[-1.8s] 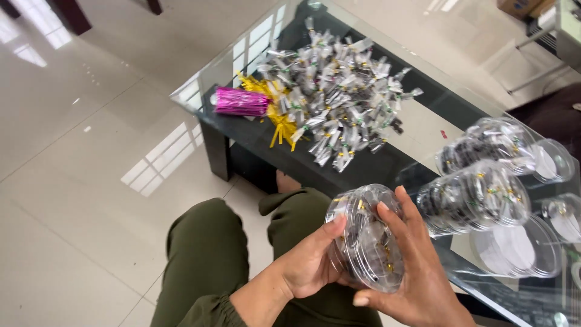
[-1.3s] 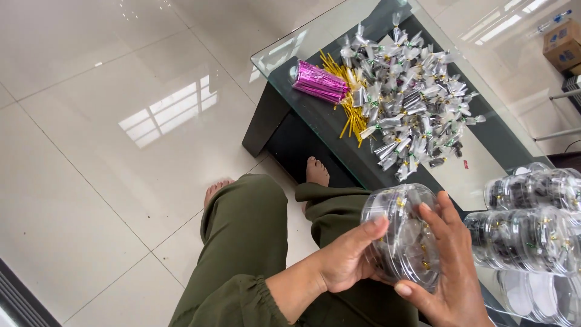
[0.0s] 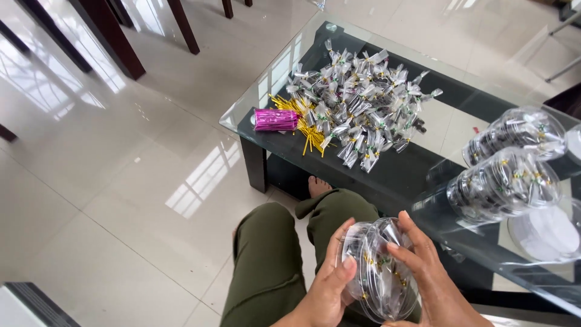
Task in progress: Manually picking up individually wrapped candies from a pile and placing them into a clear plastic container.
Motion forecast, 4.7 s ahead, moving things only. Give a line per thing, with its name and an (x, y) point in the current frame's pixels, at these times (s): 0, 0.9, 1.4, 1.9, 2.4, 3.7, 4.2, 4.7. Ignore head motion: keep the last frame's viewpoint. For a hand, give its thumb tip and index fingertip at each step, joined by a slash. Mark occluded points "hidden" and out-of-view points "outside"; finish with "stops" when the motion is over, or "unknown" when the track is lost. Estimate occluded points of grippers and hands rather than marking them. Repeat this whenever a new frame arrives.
clear round container full of candies: (370, 269) (397, 229) (371, 212) (357, 218) (343, 211) (336, 214) (352, 202) (373, 195)
clear round plastic lid: (387, 270) (391, 232) (367, 219) (362, 219) (348, 213) (341, 215) (354, 206) (382, 192)
left hand: (352, 254)/(357, 223) (369, 227)/(362, 181) (353, 207)/(352, 176) (330, 200)/(343, 189) (323, 199)/(329, 186) (311, 199)/(324, 188) (310, 182)/(344, 182) (340, 171)/(365, 172)
right hand: (384, 318)/(388, 241) (407, 291)/(393, 199) (354, 268)/(374, 192) (362, 263)/(342, 202) (336, 246)/(338, 188) (328, 247)/(321, 191) (386, 190)/(385, 157) (394, 211)/(389, 168)

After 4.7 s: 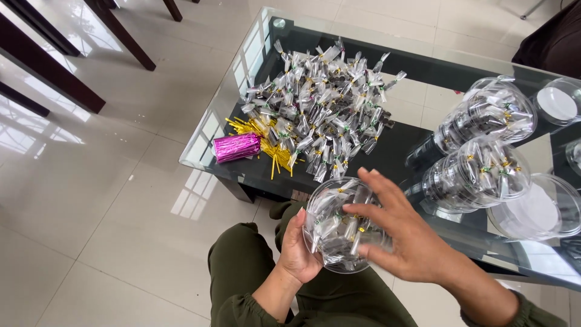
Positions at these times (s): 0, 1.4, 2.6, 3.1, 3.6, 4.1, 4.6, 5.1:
clear round container full of candies: (341, 225) (345, 200) (332, 170) (326, 172) (313, 208) (312, 231) (304, 247) (307, 250)
clear round plastic lid: (348, 224) (371, 178) (369, 188) stops
wrapped candy in clear cellophane: hidden hidden (319, 134) (339, 136) (360, 170) (369, 137) hidden hidden
wrapped candy with gold tie: hidden hidden hidden hidden hidden hidden (296, 237) (311, 236)
left hand: (303, 210)/(332, 198) (308, 179)/(335, 169) (306, 149)/(320, 152) (293, 156)/(313, 151) (273, 196)/(296, 186) (274, 224)/(289, 209) (273, 236)/(278, 217) (290, 250)/(275, 224)
right hand: (357, 255)/(347, 206) (385, 188)/(375, 174) (332, 134)/(322, 130) (340, 154)/(331, 140) (375, 182)/(377, 165) (363, 151)/(368, 137) (322, 249)/(298, 247) (328, 240)/(313, 228)

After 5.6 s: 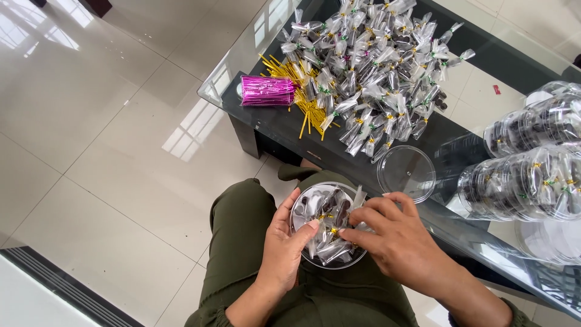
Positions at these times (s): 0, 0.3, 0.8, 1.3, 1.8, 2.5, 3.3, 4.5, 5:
clear round plastic lid: (406, 174) (406, 174) (406, 174) (406, 174) (406, 174) (406, 174) (406, 174) (405, 173) (374, 209)
wrapped candy with green tie: (355, 207) (355, 211) (357, 210) (358, 210) (369, 209) (383, 228) (357, 238) (359, 235) hidden
left hand: (316, 223)/(300, 190) (315, 226)/(301, 191) (316, 226)/(301, 190) (323, 231)/(302, 190) (325, 232)/(303, 192) (322, 231)/(302, 193) (325, 231)/(303, 194) (330, 236)/(306, 194) (298, 213)/(306, 190)
right hand: (366, 236)/(344, 235) (373, 215)/(350, 217) (343, 229)/(332, 201) (377, 196)/(378, 170) (375, 192)/(372, 178) (397, 248)/(398, 249) (351, 272)/(345, 252) (378, 192)/(410, 155) (356, 268)/(364, 196)

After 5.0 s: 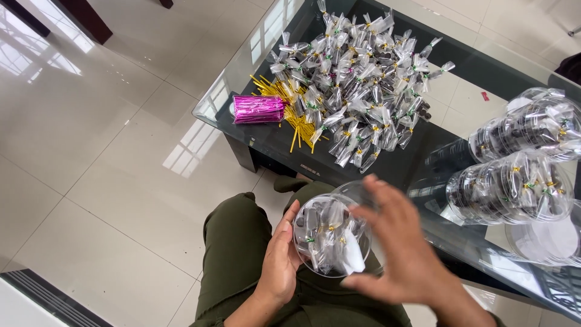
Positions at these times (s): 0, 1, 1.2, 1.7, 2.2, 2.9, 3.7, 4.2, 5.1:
clear round container full of candies: (331, 236) (326, 238) (331, 240) (333, 282) (343, 285) (438, 320) (398, 210) (412, 182) (436, 145)
clear round plastic lid: (359, 218) (330, 237) (335, 240) (342, 294) (354, 303) outside (405, 209) (418, 180) (441, 143)
clear round plastic lid: (549, 234) (549, 234) (549, 234) (549, 234) (549, 234) (549, 234) (549, 234) (549, 234) (566, 230)
left hand: (288, 225)/(297, 202) (291, 228)/(299, 204) (300, 232)/(302, 207) (299, 237)/(341, 238) (304, 271)/(339, 254) (402, 310)/(406, 261) (384, 205)/(372, 188) (408, 181)/(376, 174) (432, 152)/(401, 150)
right hand: (344, 276)/(350, 205) (309, 281)/(319, 217) (305, 291)/(324, 219) outside/(322, 265) outside/(344, 262) outside/(434, 275) (484, 315)/(497, 287) outside/(499, 316) (551, 256)/outside

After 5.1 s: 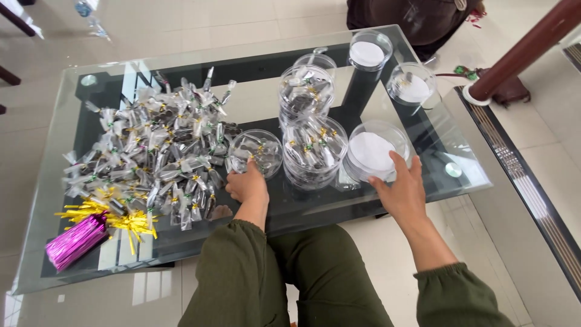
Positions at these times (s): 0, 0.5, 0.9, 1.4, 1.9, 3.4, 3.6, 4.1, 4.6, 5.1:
clear round container with white paper liner: (377, 152) (377, 148) (391, 145) (276, 269) (211, 261) (140, 227) (149, 225) (162, 220) (155, 224) (149, 227)
clear round plastic lid: (379, 148) (378, 146) (392, 144) (275, 274) (237, 238) (159, 224) stops
wrapped candy with gold tie: hidden hidden hidden hidden hidden (196, 208) (194, 208) (129, 217) (130, 238) (126, 240)
left hand: (254, 163)/(237, 176) (263, 198)/(238, 198) (265, 242)/(244, 232) (223, 291)/(255, 261) (140, 309)/(176, 268) (65, 248)/(95, 220) (71, 245)/(102, 216) (98, 235)/(103, 213) (102, 242)/(93, 219) (93, 242)/(89, 221)
right hand: (371, 181)/(394, 154) (359, 173)/(391, 145) (374, 173)/(407, 148) outside/(280, 276) (222, 288)/(227, 230) (194, 196)/(205, 195) (192, 199)/(198, 191) (140, 218)/(137, 216) (142, 196)/(139, 192) (174, 171)/(170, 162)

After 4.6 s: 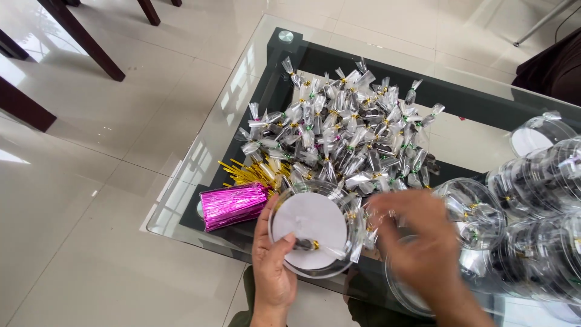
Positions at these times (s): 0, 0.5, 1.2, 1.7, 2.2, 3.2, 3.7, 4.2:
clear round container with white paper liner: (315, 230) (308, 228) (327, 239) (321, 240) (320, 239) (329, 248) (316, 235) (312, 234)
wrapped candy with gold tie: (313, 245) (305, 244) (322, 254) (320, 258) (316, 259) (327, 261) (312, 253) (308, 252)
wrapped candy with green tie: hidden (369, 182) (324, 229) (315, 238) (310, 239) (323, 244) (305, 237) (301, 236)
wrapped candy with gold tie: hidden hidden hidden hidden (362, 183) (315, 225) (306, 220) (303, 219)
wrapped candy with gold tie: hidden hidden hidden hidden hidden hidden (331, 168) (365, 150)
left hand: (292, 238)/(275, 197) (281, 232)/(267, 196) (297, 228)/(296, 201) (298, 233)/(291, 203) (291, 230)/(284, 202) (306, 228)/(306, 205) (283, 223)/(279, 200) (279, 223)/(276, 199)
right hand: (375, 214)/(374, 208) (377, 186)/(375, 173) (340, 237)/(343, 233) (347, 227)/(341, 218) (371, 183)/(363, 172) (323, 229)/(317, 216) (334, 180)/(329, 159) (357, 163)/(360, 154)

